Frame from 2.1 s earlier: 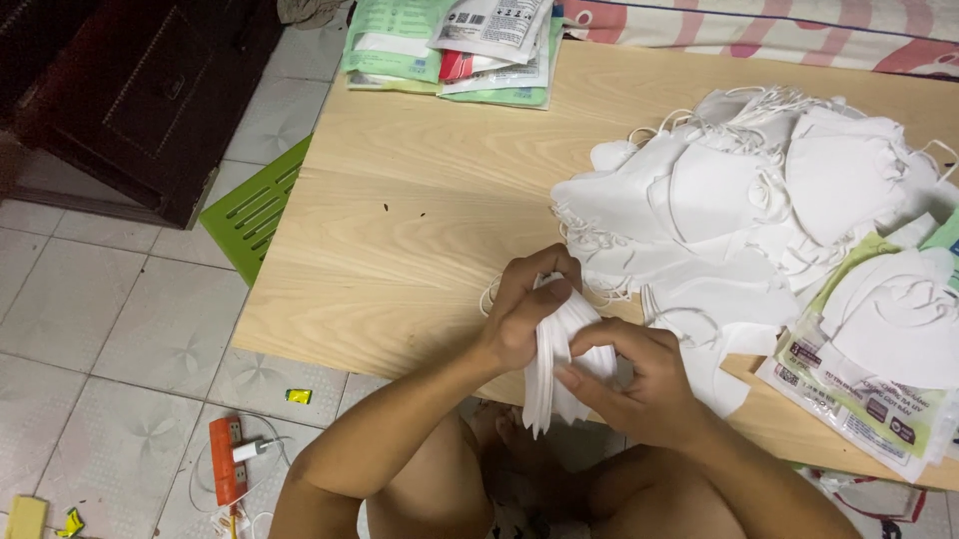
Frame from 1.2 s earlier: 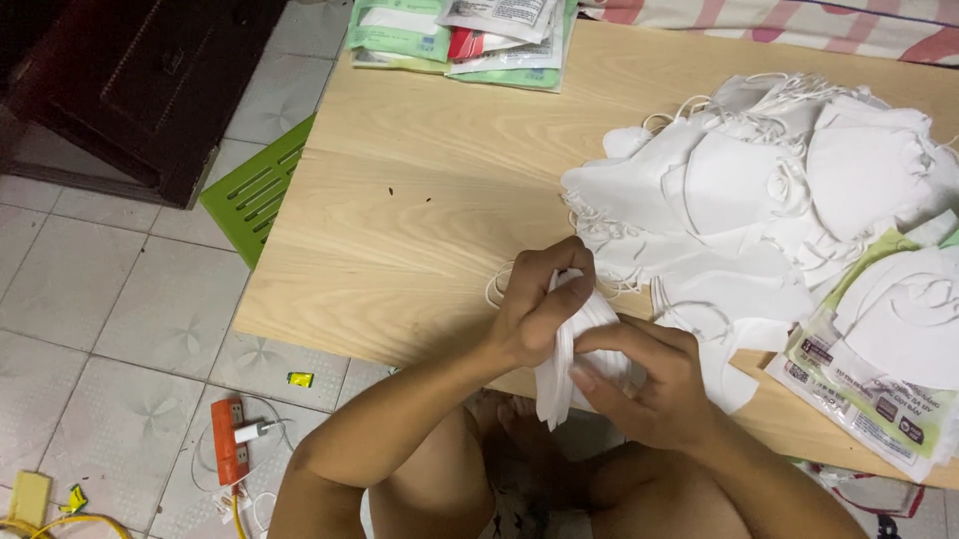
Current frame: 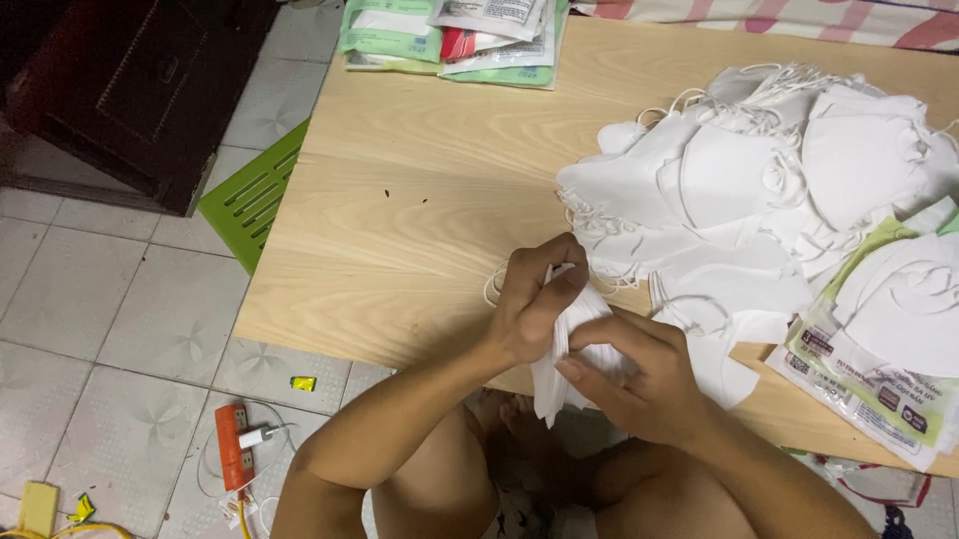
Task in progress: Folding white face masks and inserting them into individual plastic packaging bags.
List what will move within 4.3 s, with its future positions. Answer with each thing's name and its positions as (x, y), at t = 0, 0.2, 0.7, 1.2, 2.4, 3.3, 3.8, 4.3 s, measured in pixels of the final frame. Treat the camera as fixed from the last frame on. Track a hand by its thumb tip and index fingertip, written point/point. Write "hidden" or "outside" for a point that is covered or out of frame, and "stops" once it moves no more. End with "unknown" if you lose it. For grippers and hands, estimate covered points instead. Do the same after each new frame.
stack of white face masks: (571, 341) (570, 341) (572, 347) (570, 352) (573, 341) (578, 344) (578, 318) (594, 298)
left hand: (578, 275)/(572, 290) (578, 275)/(575, 290) (583, 277)/(577, 292) (586, 278)/(577, 297) (575, 274)/(574, 292) (571, 272)/(579, 289) (576, 240)/(579, 249) (611, 279)/(594, 254)
right hand: (566, 359)/(571, 350) (566, 356)/(572, 349) (582, 356)/(596, 356) (595, 355)/(577, 365) (578, 361)/(566, 355) (593, 354)/(594, 338) (586, 320)/(589, 287) (625, 260)/(625, 243)

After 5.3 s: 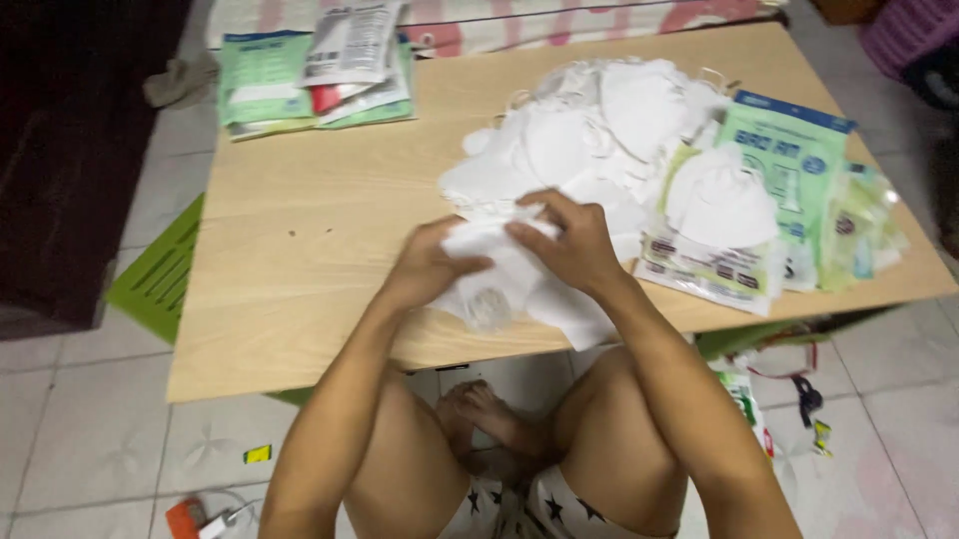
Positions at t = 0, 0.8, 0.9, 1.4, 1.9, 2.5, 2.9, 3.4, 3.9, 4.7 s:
stack of white face masks: (494, 269) (470, 264) (471, 259) (460, 243) (461, 228) (455, 228) (455, 228) (447, 238) (430, 252) (378, 221)
green Bao An plastic bag: (790, 172) (790, 172) (790, 172) (790, 172) (790, 172) (790, 172) (790, 172) (790, 172) (779, 168) (631, 87)
left hand: (492, 263)/(485, 236) (466, 267)/(471, 238) (464, 266)/(471, 242) (469, 251)/(461, 227) (450, 225)/(432, 215) (449, 231)/(440, 217) (454, 232)/(450, 221) (441, 229)/(430, 213) (415, 233)/(404, 221) (362, 211)/(345, 202)
right hand: (515, 229)/(522, 205) (476, 282)/(475, 248) (476, 276)/(477, 247) (472, 265)/(474, 237) (490, 227)/(491, 188) (458, 243)/(470, 254) (457, 244)/(485, 276) (477, 262)/(479, 258) (797, 160)/(848, 164) (671, 98)/(701, 101)

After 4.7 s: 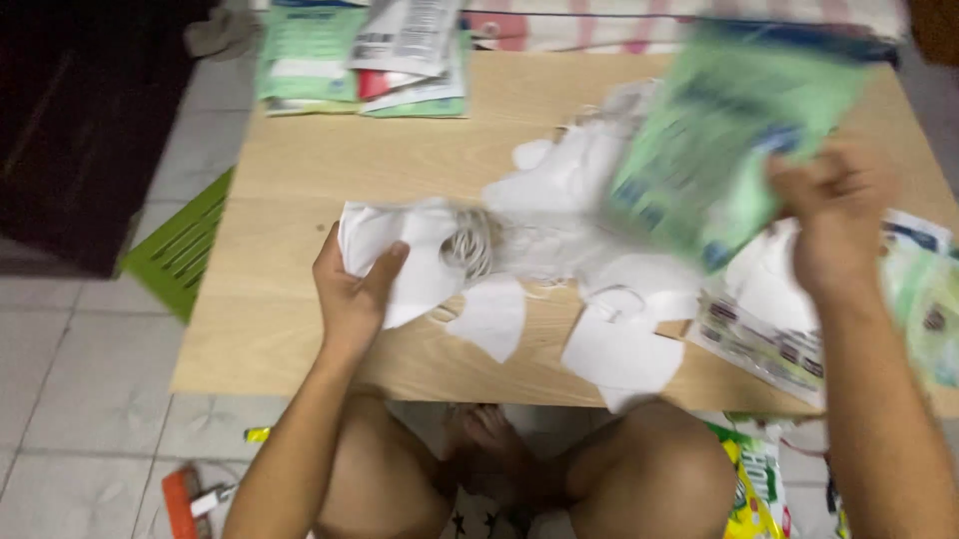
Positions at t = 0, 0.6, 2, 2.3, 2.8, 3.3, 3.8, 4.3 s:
stack of white face masks: (415, 255) (423, 317) (476, 288) (574, 230) (618, 250) (590, 255) (560, 264) (499, 302)
green Bao An plastic bag: (727, 142) (457, 235) (457, 235) (465, 260) (464, 229) (439, 262) (421, 252) (443, 221)
left hand: (399, 243)/(382, 227) (411, 307)/(406, 278) (457, 273)/(448, 279) (450, 212)/(450, 203) (415, 205)/(414, 200) (445, 323)/(452, 309) (433, 295)/(437, 277) (442, 276)/(438, 277)
right hand: (772, 163)/(810, 175) (455, 283)/(453, 228) (481, 291)/(470, 258) (550, 236)/(598, 226) (611, 256)/(624, 240) (585, 259)/(599, 232) (531, 264)/(575, 253) (502, 299)/(516, 284)

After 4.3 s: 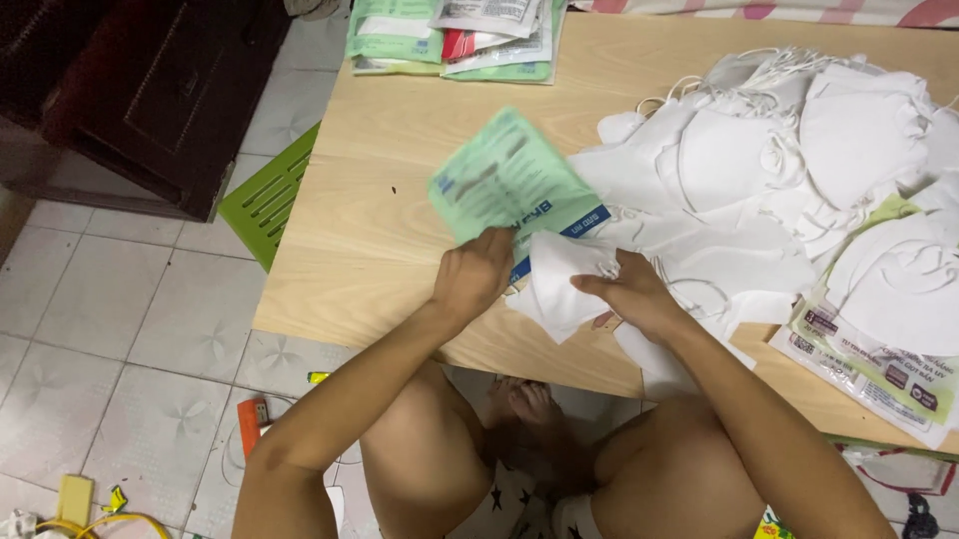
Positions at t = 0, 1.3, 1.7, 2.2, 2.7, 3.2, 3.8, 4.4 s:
stack of white face masks: (566, 281) (574, 212) (556, 261) (543, 254) hidden hidden hidden hidden
green Bao An plastic bag: (512, 192) (591, 227) (587, 265) (570, 259) (580, 223) (567, 324) (559, 315) (573, 305)
left hand: (508, 249)/(505, 249) (602, 323)/(592, 325) (548, 246)/(531, 213) (534, 253)/(534, 237) (480, 245)/(495, 223) (527, 277)/(514, 314) (513, 279)/(494, 323) (503, 287)/(483, 320)
right hand: (571, 279)/(586, 265) (589, 246)/(586, 220) (609, 253)/(610, 225) (623, 256)/(628, 222) (665, 230)/(657, 228) (624, 269)/(619, 273) (615, 270)/(601, 278) (642, 263)/(623, 258)

